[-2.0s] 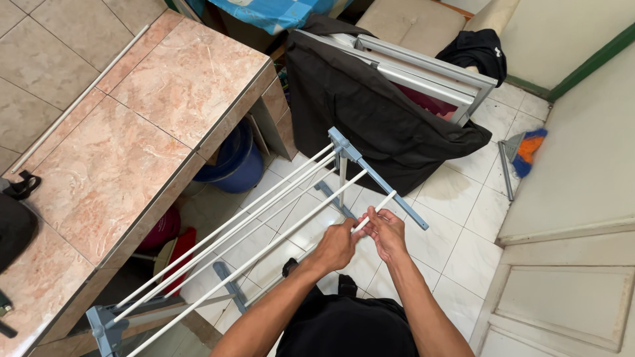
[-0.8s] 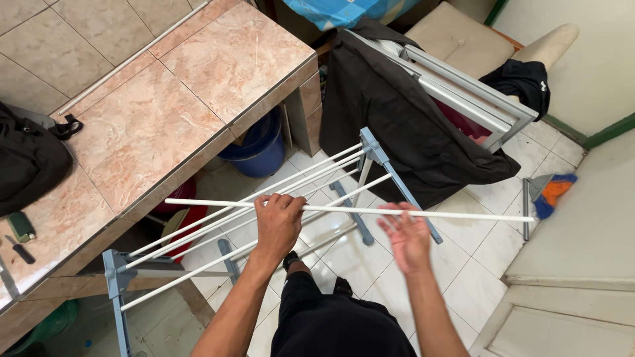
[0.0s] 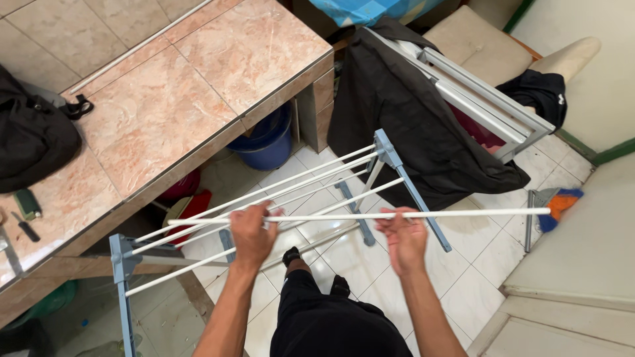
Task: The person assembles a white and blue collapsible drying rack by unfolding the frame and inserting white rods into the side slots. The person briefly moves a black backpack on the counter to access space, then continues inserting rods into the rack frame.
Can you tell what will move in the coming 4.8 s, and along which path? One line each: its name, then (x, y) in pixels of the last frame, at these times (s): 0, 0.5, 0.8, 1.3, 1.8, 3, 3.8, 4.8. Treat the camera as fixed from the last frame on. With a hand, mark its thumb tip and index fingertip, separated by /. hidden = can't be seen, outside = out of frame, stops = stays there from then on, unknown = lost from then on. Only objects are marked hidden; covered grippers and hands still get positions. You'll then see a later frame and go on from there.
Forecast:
white rod: (357, 216) (343, 224) (335, 233) (224, 286) (178, 281) (169, 128) (166, 66) (166, 49)
left hand: (280, 211)/(272, 205) (309, 241)/(317, 227) (243, 272)/(246, 260) outside outside (114, 187)/(125, 173) (129, 93)/(136, 80) (137, 72)/(138, 71)
right hand: (398, 212)/(395, 209) (433, 207)/(422, 200) (396, 210)/(389, 197) (264, 262)/(262, 244) (187, 272)/(188, 254) (131, 183)/(136, 179) (142, 80)/(141, 92) (128, 68)/(144, 73)

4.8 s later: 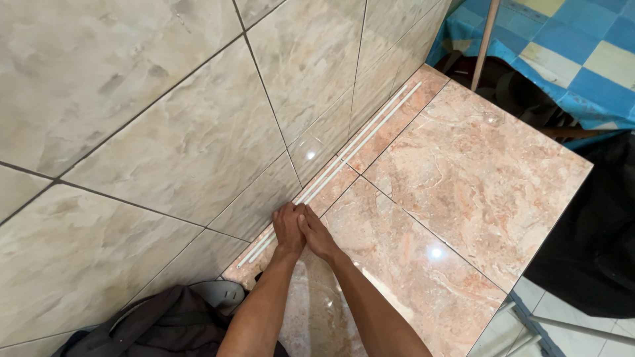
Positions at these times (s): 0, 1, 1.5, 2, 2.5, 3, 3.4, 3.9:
white rod: (331, 171) (358, 181) stops
left hand: (304, 213)/(303, 210) (374, 276)/(371, 269) outside outside outside outside outside outside
right hand: (300, 214)/(302, 205) (389, 278)/(381, 269) outside outside outside outside outside outside

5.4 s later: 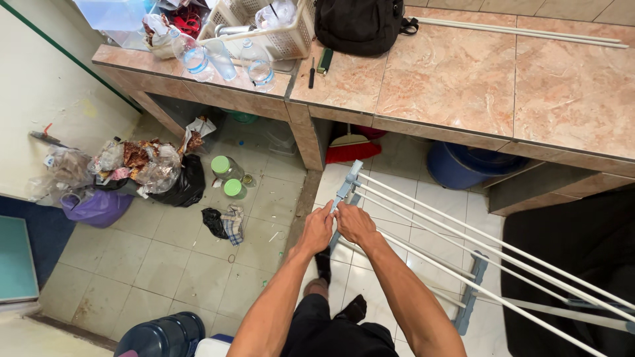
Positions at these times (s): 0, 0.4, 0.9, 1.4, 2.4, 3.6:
left hand: (331, 214)/(332, 200) (334, 215)/(336, 201) (334, 216)/(335, 202) (334, 218)/(335, 203) (331, 217)/(332, 203) (395, 252)/(404, 244)
right hand: (337, 212)/(342, 213) (340, 214)/(345, 214) (339, 214)/(345, 218) (338, 217)/(346, 219) (334, 217)/(349, 220) (414, 263)/(428, 257)

